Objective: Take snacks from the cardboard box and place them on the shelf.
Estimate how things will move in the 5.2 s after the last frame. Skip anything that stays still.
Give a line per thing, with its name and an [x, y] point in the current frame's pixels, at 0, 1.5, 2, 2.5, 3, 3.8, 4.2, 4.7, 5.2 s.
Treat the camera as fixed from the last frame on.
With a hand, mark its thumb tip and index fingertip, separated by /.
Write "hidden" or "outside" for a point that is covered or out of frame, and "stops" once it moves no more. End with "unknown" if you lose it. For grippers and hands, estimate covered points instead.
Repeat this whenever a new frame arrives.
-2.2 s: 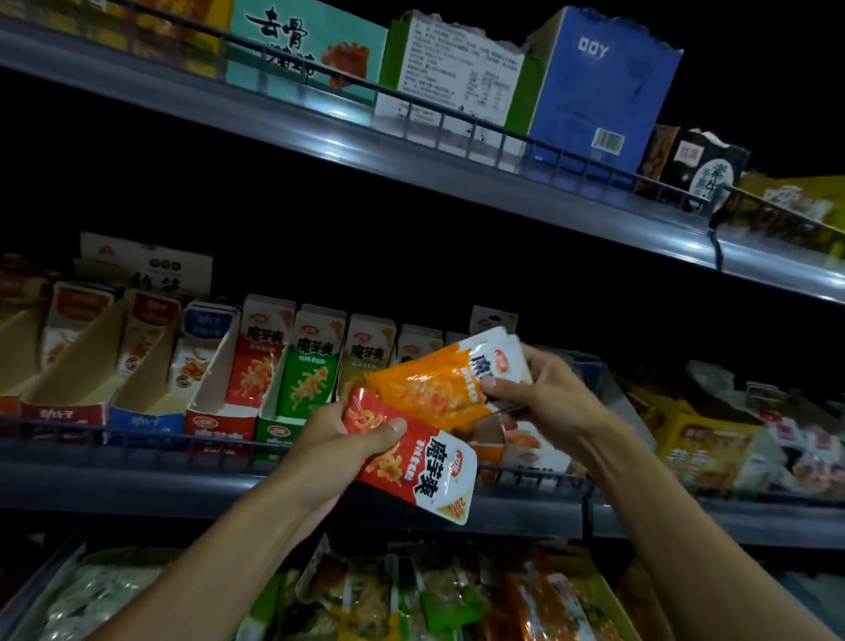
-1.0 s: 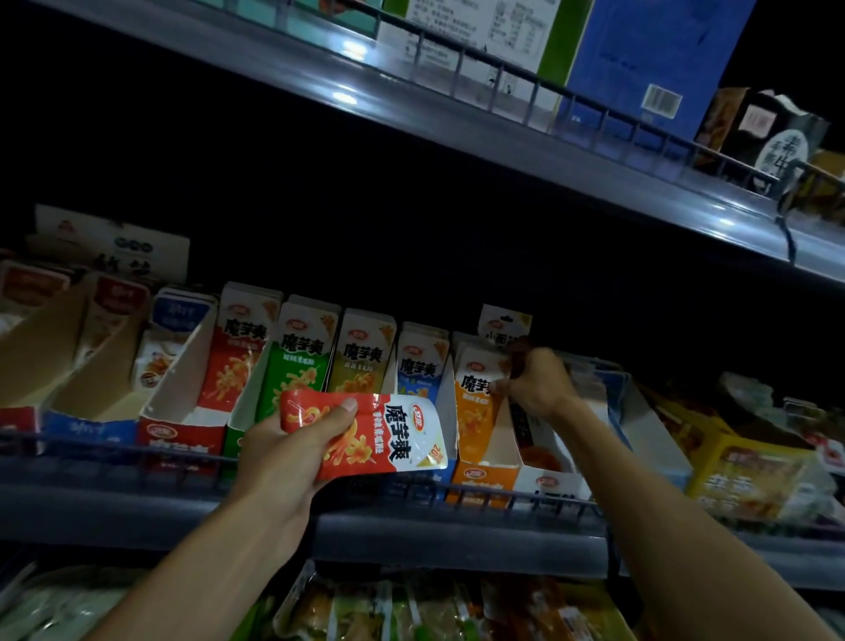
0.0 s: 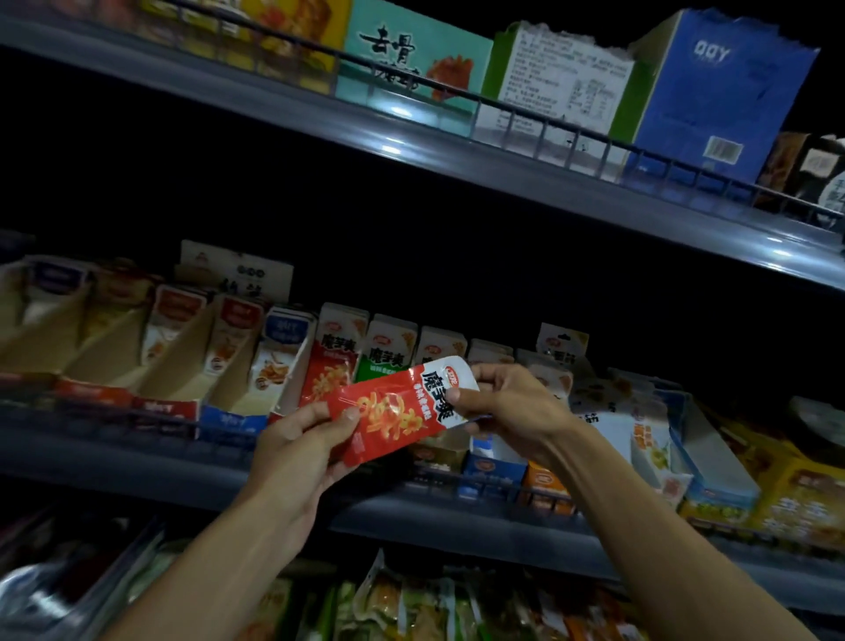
red snack packet: [401, 408] [347, 365] [328, 373] [334, 360] stops
left hand: [358, 414]/[362, 411] [296, 408]/[289, 393] [239, 421]/[229, 410] outside unknown
right hand: [444, 395]/[447, 394] [345, 333]/[356, 308] [291, 328]/[306, 300] outside outside unknown

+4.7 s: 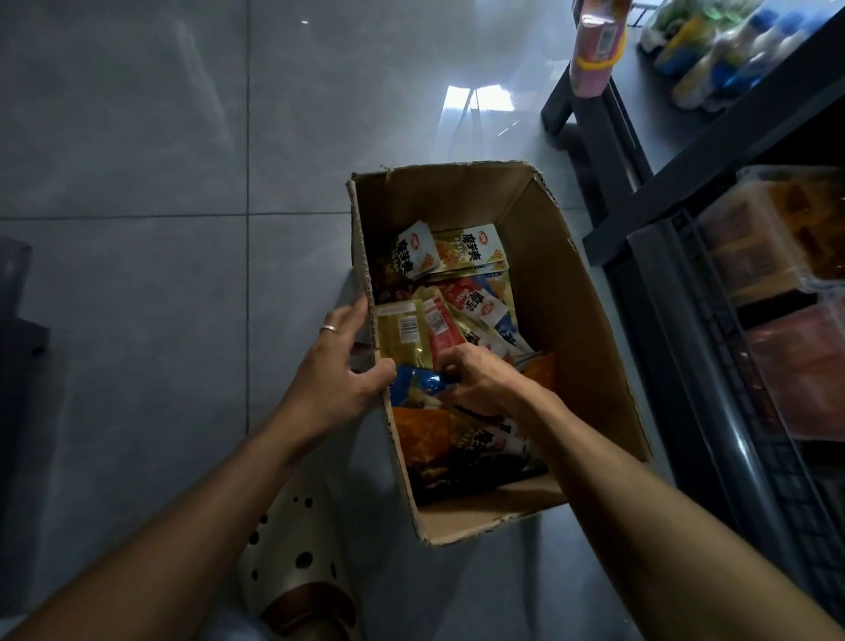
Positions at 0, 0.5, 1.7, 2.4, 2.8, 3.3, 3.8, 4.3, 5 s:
gold snack packet: [403, 336] [535, 200] outside hidden hidden hidden hidden hidden hidden
red snack packet: hidden [511, 348] [669, 461] outside hidden hidden hidden hidden hidden
blue snack packets: [422, 386] [525, 273] hidden hidden hidden hidden hidden hidden hidden
red snack packet: hidden hidden [683, 205] outside hidden hidden hidden hidden hidden
left hand: [394, 350]/[373, 278] [416, 342]/[367, 262] [691, 448]/[688, 307] outside unknown
right hand: [435, 393]/[434, 384] [518, 279]/[524, 276] [798, 212]/[700, 277] outside unknown

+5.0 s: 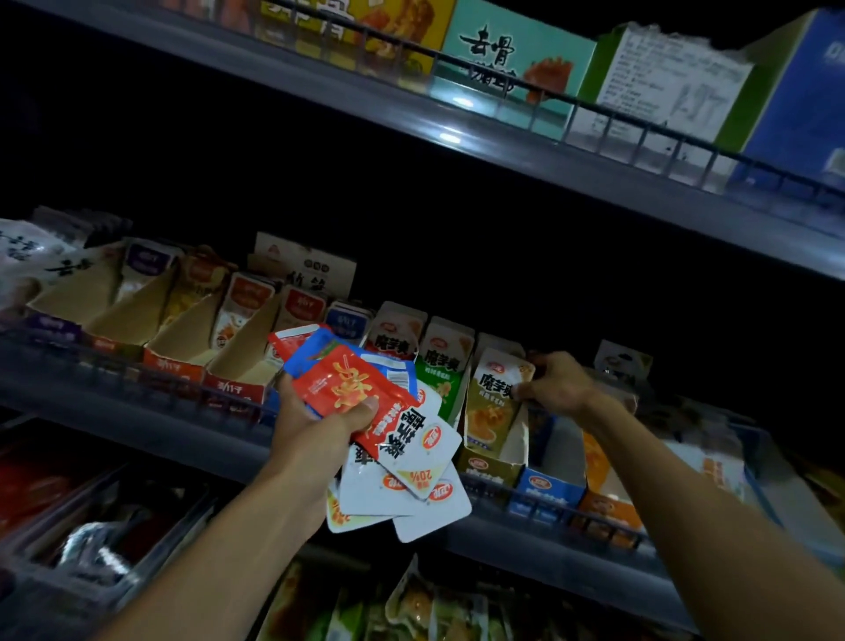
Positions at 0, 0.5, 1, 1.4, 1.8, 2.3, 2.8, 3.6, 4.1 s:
gold snack packet: [494, 399] [491, 395] [464, 391] stops
red snack packet: [378, 416] [378, 429] [329, 409] [273, 383] [277, 345] [407, 324] [378, 365] [347, 368] [334, 339]
red snack packet: [433, 506] [428, 520] [407, 504] [364, 512] [302, 486] [286, 476] [281, 463] [308, 457] [344, 397]
blue snack packets: [372, 403] [374, 408] [328, 405] [270, 426] [202, 414] [202, 413] [202, 406] [221, 404] [215, 403]
red snack packet: [291, 342] [300, 346] [233, 352] [175, 342] [87, 343] [88, 350] [96, 344] [112, 356] [103, 341]
left hand: [375, 395]/[329, 358] [374, 409]/[337, 365] [345, 393]/[286, 363] [311, 421]/[244, 362] [236, 421]/[175, 364] [223, 420]/[166, 368] [221, 409]/[171, 362] [237, 404]/[184, 361] [238, 409]/[187, 357]
right hand: [513, 388]/[516, 372] [513, 373]/[528, 366] [354, 445]/[396, 385] [310, 420]/[349, 352] [318, 380]/[337, 363] [440, 311]/[449, 302] [396, 350]/[405, 320] [355, 324]/[372, 330] [370, 402]/[368, 398]

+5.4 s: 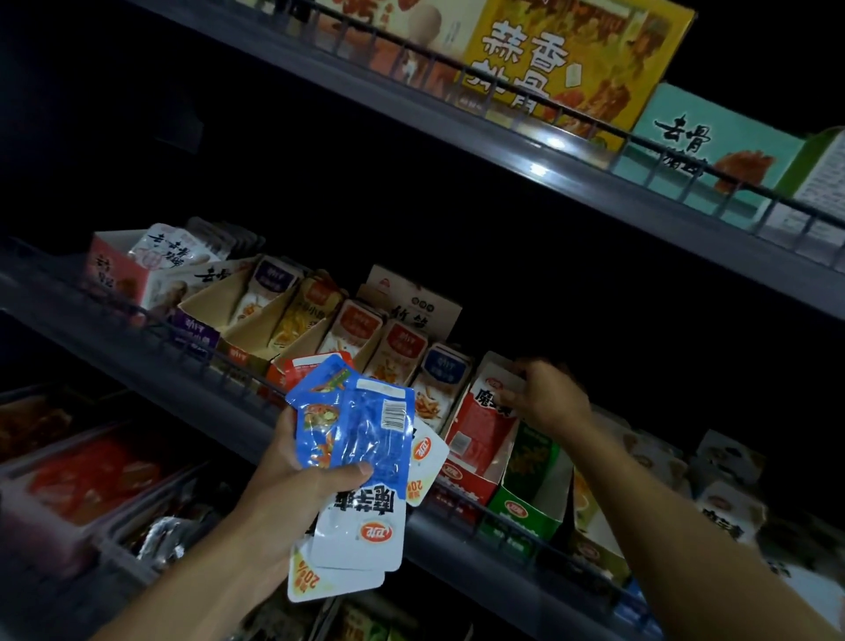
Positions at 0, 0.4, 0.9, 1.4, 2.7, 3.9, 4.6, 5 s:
red snack packet: [482, 416] [481, 420] [498, 415] [486, 418] [498, 409] stops
blue snack packets: [357, 463] [354, 468] [371, 466] [359, 467] [385, 512] [387, 472] [417, 502] [475, 501]
red snack packet: [310, 369] [313, 372] [325, 366] [315, 372] [310, 400] [281, 376] [310, 404] [393, 416]
left hand: [372, 472]/[352, 403] [367, 479]/[351, 408] [387, 475]/[368, 405] [373, 478]/[354, 410] [374, 460]/[346, 424] [377, 447]/[329, 394] [373, 465]/[345, 421] [437, 498]/[427, 451]
right hand: [493, 392]/[508, 362] [507, 378]/[504, 357] [508, 393]/[528, 401] [506, 374]/[513, 365] [409, 494]/[419, 442] [401, 538]/[464, 472] [469, 502]/[484, 468] [520, 486]/[528, 461]

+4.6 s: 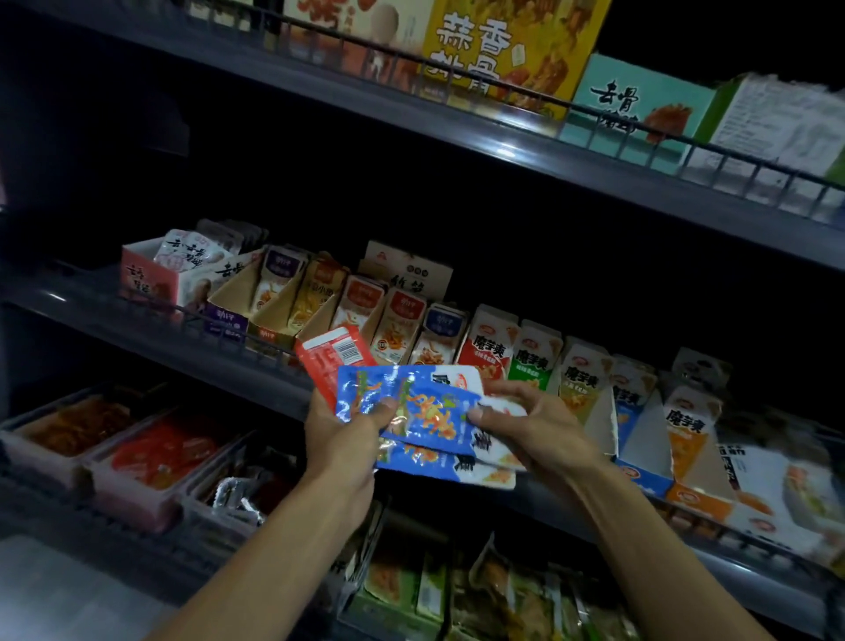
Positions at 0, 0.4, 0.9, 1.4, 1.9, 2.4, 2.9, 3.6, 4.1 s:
blue snack packets: [429, 420] [471, 416] [538, 426] [608, 438] [666, 435] [676, 414] [637, 415] [623, 413] [636, 384]
red snack packet: [337, 362] [406, 363] [506, 360] [567, 367] [593, 406] [604, 410] [582, 407] [578, 426] [558, 412]
left hand: [393, 402]/[366, 372] [445, 419]/[433, 387] [530, 439]/[514, 383] [596, 438]/[567, 378] [608, 419]/[590, 383] [599, 416]/[604, 388] [582, 414]/[586, 381] [575, 424]/[581, 409] [556, 412]/[552, 399]
right hand: [468, 416]/[481, 395] [510, 405]/[516, 387] [569, 410]/[574, 401] [645, 426]/[648, 421] [711, 432]/[718, 428] [703, 395]/[728, 396] [648, 401]/[648, 362] [637, 395]/[639, 360] [587, 415]/[578, 372]

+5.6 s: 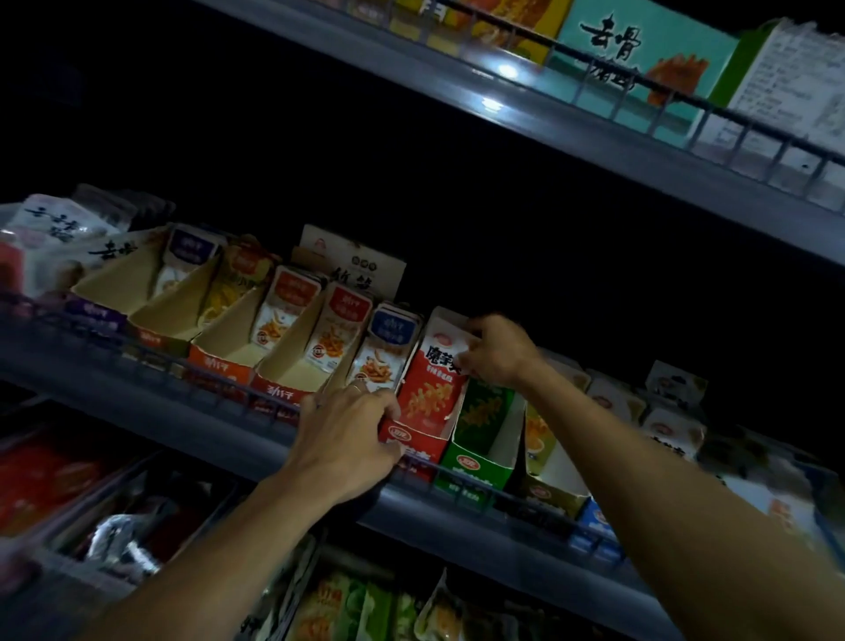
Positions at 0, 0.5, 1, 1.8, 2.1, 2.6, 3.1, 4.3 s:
red snack packet: [436, 377] [437, 374] [436, 374] [342, 447] hidden hidden hidden hidden
left hand: [410, 432]/[405, 400] [411, 432]/[406, 396] [407, 434]/[399, 415] outside unknown
right hand: [454, 353]/[461, 327] [468, 336]/[473, 331] [462, 334]/[476, 315] outside outside outside outside outside

